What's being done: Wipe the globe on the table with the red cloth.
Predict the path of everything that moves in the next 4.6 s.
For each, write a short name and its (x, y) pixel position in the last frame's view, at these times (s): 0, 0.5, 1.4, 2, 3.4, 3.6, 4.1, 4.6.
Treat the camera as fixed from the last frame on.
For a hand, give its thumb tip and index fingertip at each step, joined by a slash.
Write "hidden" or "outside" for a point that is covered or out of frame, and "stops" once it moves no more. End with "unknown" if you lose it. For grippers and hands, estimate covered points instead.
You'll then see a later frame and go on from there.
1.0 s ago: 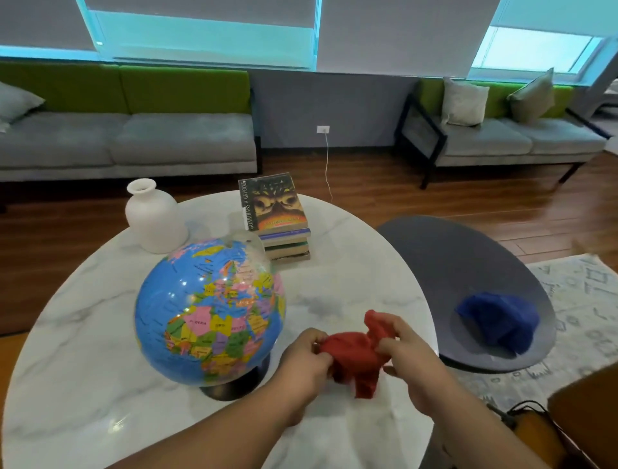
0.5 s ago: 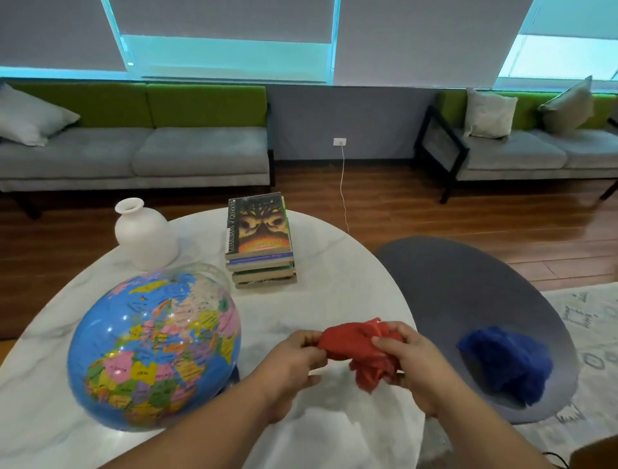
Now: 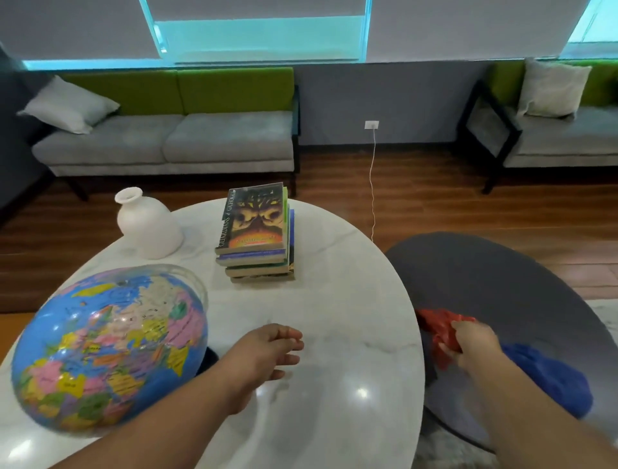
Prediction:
globe on black stand: (111, 350) (111, 350) (111, 350) (117, 355) (145, 319) (133, 317) (90, 257) (94, 233)
left hand: (294, 339)/(301, 337) (295, 344)/(304, 338) outside outside (45, 356)/(54, 349) (49, 357)/(58, 349) (12, 358)/(20, 349) (55, 336)/(60, 332)
right hand: (447, 329)/(454, 320) (429, 328)/(445, 329) (204, 268)/(186, 248) (181, 272)/(173, 278) (229, 281)/(218, 282) (222, 282)/(205, 287) (182, 237)/(170, 242) (174, 209)/(164, 214)

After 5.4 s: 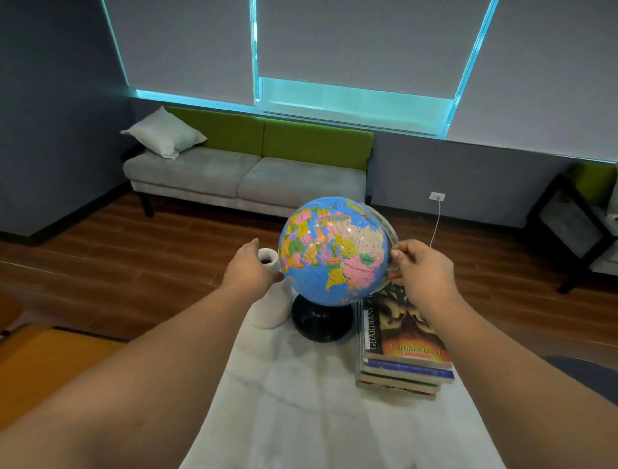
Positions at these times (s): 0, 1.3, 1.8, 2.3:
globe on black stand: (334, 253) (321, 254) stops
white vase: (271, 295) (255, 295) stops
left hand: (288, 276)/(255, 239) (259, 262)/(242, 242) (242, 271)/(243, 250) (246, 275)/(245, 251)
right hand: (396, 252)/(388, 254) (377, 254)/(371, 255) (378, 255)/(376, 256) (375, 269)/(379, 266)

